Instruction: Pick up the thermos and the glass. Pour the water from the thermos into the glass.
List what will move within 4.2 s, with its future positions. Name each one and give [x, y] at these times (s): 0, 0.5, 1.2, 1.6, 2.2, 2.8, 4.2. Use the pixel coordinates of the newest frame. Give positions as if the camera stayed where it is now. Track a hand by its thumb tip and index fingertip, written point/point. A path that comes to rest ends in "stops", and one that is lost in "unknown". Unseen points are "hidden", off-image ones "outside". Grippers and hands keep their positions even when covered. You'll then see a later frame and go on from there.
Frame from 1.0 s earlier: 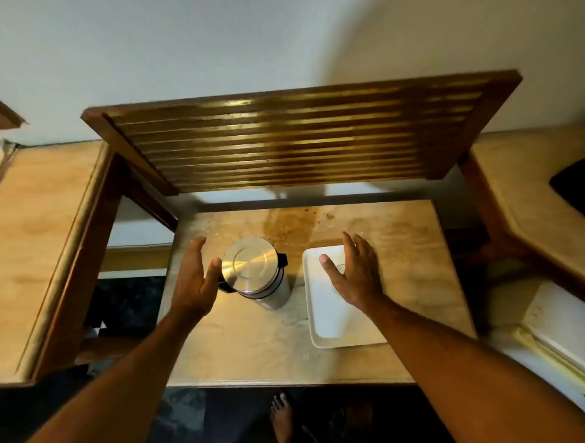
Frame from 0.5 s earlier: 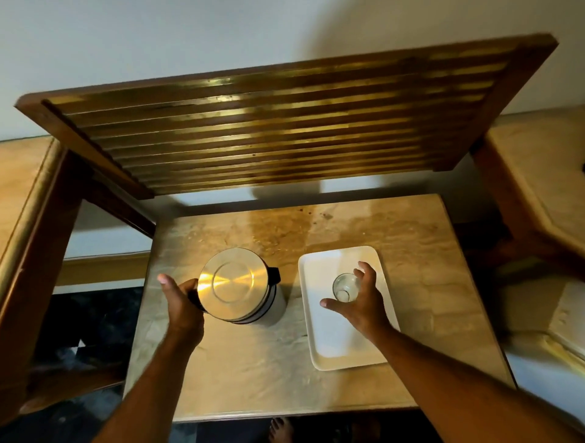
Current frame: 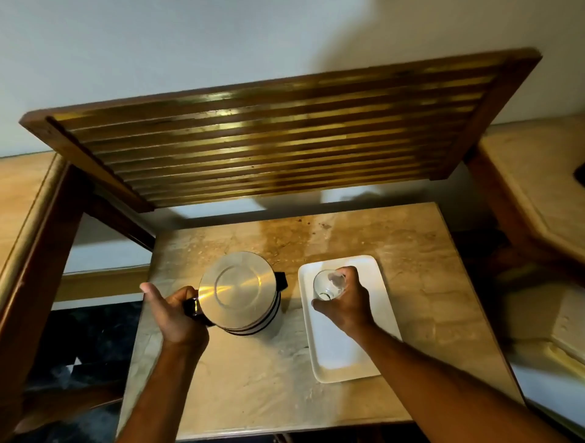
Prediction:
steel thermos with blue band: [241, 295] [144, 232] hidden hidden hidden hidden hidden
clear drinking glass: [329, 286] [343, 210] hidden hidden hidden hidden hidden
left hand: [146, 284]/[204, 298] outside/[64, 166] unknown
right hand: [310, 305]/[333, 278] [305, 234]/[338, 174] unknown

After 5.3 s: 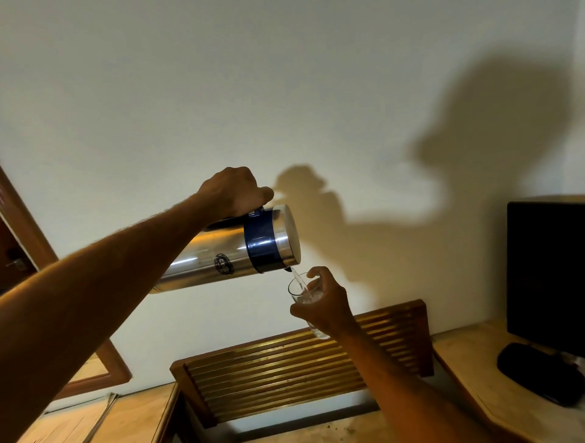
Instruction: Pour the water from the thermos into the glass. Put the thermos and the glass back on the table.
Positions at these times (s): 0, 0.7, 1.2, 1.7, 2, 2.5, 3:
steel thermos with blue band: [227, 252] [223, 248] [237, 286] [251, 350] [264, 413] outside outside
clear drinking glass: [312, 306] [308, 297] [313, 290] [311, 332] [337, 406] outside outside
left hand: [265, 194]/[247, 209] [258, 186]/[239, 200] [220, 221]/[220, 235] [212, 325]/[216, 334] [228, 406]/[234, 411] outside outside
right hand: [290, 307]/[306, 274] [286, 297]/[302, 265] [292, 292]/[311, 260] [294, 339]/[312, 309] [322, 417]/[339, 387] outside outside

